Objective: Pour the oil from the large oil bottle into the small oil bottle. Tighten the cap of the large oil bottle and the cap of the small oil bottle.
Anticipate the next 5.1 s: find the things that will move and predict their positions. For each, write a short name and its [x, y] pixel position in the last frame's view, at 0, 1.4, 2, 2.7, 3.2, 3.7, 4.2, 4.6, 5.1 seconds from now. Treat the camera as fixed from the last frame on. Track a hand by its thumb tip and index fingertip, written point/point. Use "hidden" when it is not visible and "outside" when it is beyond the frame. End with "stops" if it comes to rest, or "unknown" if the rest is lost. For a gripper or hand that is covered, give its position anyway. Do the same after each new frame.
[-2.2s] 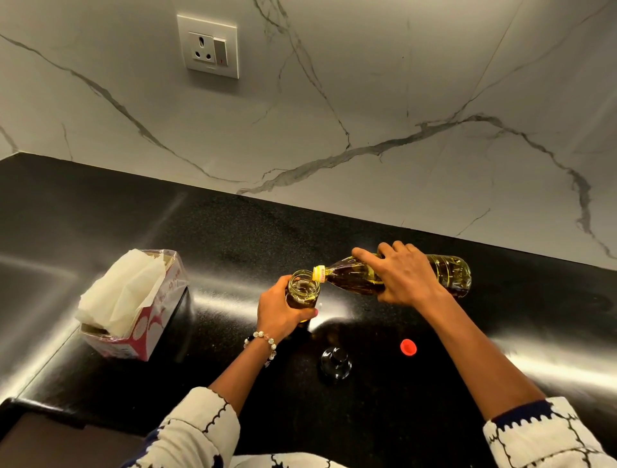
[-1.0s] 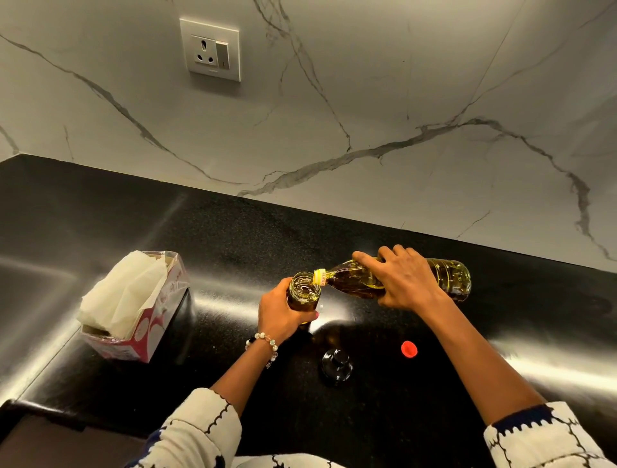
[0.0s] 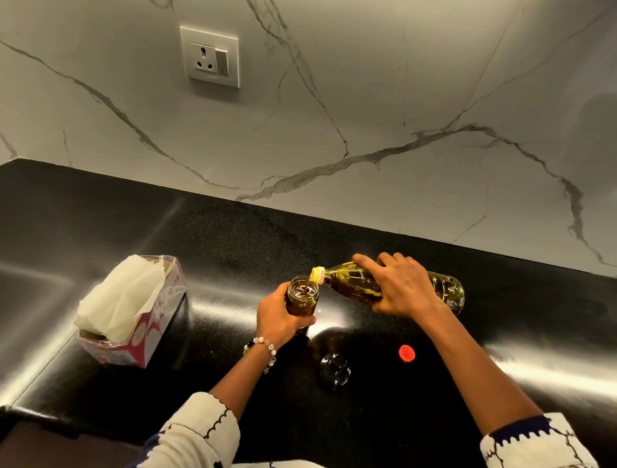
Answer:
red bottle cap: [407, 353] [407, 353] [408, 353] [409, 353] [427, 322] [460, 245] [432, 232] [428, 235] [422, 233]
left hand: [318, 321]/[300, 288] [318, 321]/[298, 288] [318, 323]/[298, 291] [310, 321]/[287, 313] [339, 313]/[340, 317] [426, 260]/[411, 233] stops
right hand: [367, 299]/[354, 246] [370, 278]/[412, 249] [364, 290]/[412, 259] [396, 355]/[406, 336] [415, 322]/[423, 307] [438, 251]/[447, 233] [422, 241]/[418, 216] [425, 240]/[410, 226] [419, 237]/[411, 222]

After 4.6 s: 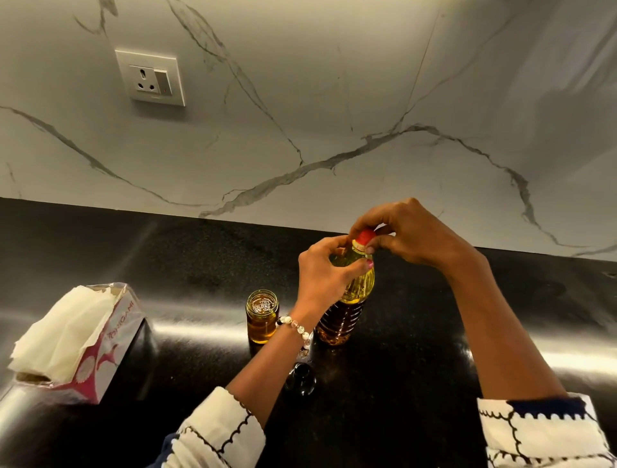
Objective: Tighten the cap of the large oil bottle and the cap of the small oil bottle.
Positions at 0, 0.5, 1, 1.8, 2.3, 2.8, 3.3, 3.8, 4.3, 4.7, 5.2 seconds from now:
black dispenser cap: [301, 379] [301, 379] [301, 379] [301, 379] [301, 379] [300, 376] [296, 365] [271, 292] [260, 299] stops
left hand: [371, 260]/[355, 237] [369, 259]/[356, 237] [369, 258]/[354, 234] [369, 257]/[354, 237] [319, 272]/[315, 260] [241, 313]/[241, 306] [261, 330]/[243, 313] [273, 327]/[247, 296] [275, 330]/[260, 297] stops
right hand: [366, 242]/[351, 230] [361, 240]/[354, 226] [342, 236]/[352, 228] [342, 215]/[358, 211] [392, 240]/[376, 244] [284, 384]/[291, 344] [284, 378]/[297, 335] [260, 312]/[268, 278] [257, 320]/[254, 280] [251, 321]/[259, 255] [252, 322]/[255, 261]

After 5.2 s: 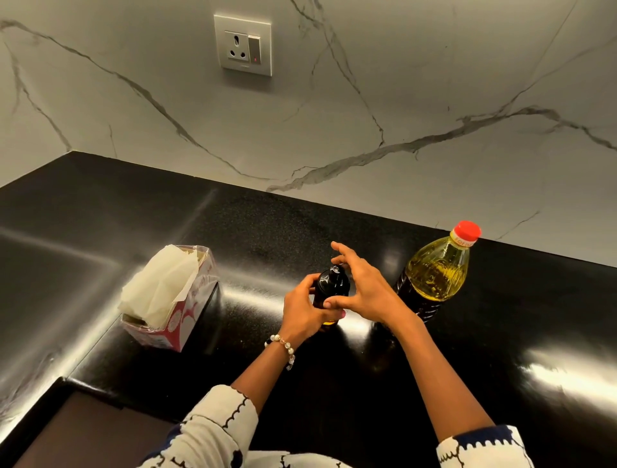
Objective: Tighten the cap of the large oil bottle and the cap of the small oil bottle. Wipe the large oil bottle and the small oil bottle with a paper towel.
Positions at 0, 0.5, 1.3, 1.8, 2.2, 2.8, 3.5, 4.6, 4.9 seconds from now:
left hand: [346, 315]/[330, 280] [345, 316]/[329, 281] [345, 317]/[329, 284] [344, 317]/[328, 283] [343, 317]/[329, 283] [343, 317]/[329, 284] [342, 317]/[332, 290] [274, 305]/[272, 298] [197, 285]/[198, 279]
right hand: [325, 304]/[332, 243] [327, 305]/[330, 249] [318, 301]/[330, 248] [321, 302]/[330, 255] [325, 304]/[326, 261] [327, 305]/[321, 265] [324, 300]/[325, 264] [322, 285]/[318, 279] [240, 302]/[240, 298]

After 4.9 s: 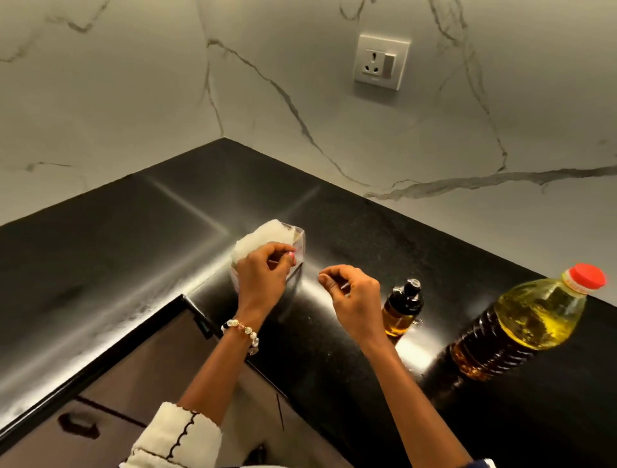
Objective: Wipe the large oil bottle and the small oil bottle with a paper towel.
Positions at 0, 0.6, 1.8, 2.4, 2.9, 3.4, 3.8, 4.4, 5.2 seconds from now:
large plastic oil bottle: [519, 328] [519, 328] [519, 328] [519, 328] [510, 331] [505, 330] [514, 328] [513, 325] [506, 317]
red bottle cap: [586, 277] [586, 277] [586, 277] [586, 277] [584, 276] [582, 276] [580, 275] [579, 272] [570, 258]
white paper towel: hidden [265, 244] [484, 298] outside [576, 261] [587, 267] outside [592, 293] [571, 295]
left hand: [291, 253]/[292, 249] [256, 237]/[254, 234] [465, 287]/[468, 286] [563, 296]/[547, 271] [566, 295]/[568, 274] [563, 295]/[561, 275] [581, 301]/[569, 270] [578, 295]/[570, 269] [570, 281]/[561, 261]
right hand: [320, 278]/[321, 274] [281, 264]/[277, 253] [496, 299]/[501, 287] outside [578, 304]/[581, 262] [572, 296]/[578, 262] outside [589, 307]/[574, 293] [561, 309]/[579, 293]

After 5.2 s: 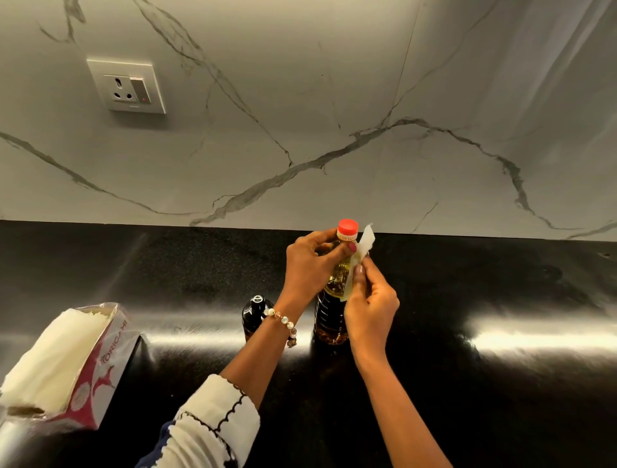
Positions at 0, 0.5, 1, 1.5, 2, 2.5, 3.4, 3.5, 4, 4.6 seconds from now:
large plastic oil bottle: [336, 288] [335, 287] [324, 286] [316, 287] [307, 286] [311, 290] [315, 294] [315, 293] [326, 289] [310, 289]
red bottle cap: [348, 227] [341, 226] [314, 225] [306, 226] [293, 226] [298, 233] [298, 232] [296, 232] [310, 237] [289, 239]
white paper towel: [360, 255] [357, 244] [355, 267] [326, 252] [310, 243] [315, 261] [324, 295] [332, 296] [347, 294] [322, 277]
left hand: [354, 245]/[346, 230] [348, 244]/[343, 228] [321, 244]/[320, 232] [310, 246]/[314, 232] [299, 247]/[303, 230] [302, 253]/[307, 235] [319, 248]/[316, 238] [318, 248]/[313, 236] [323, 255]/[329, 245] [303, 260]/[305, 239]
right hand: [358, 269]/[363, 250] [353, 261]/[358, 243] [368, 246]/[367, 245] [328, 277]/[334, 249] [318, 274]/[314, 241] [320, 267]/[317, 236] [334, 274]/[329, 250] [341, 283]/[332, 261] [354, 288]/[346, 267] [325, 280]/[325, 252]

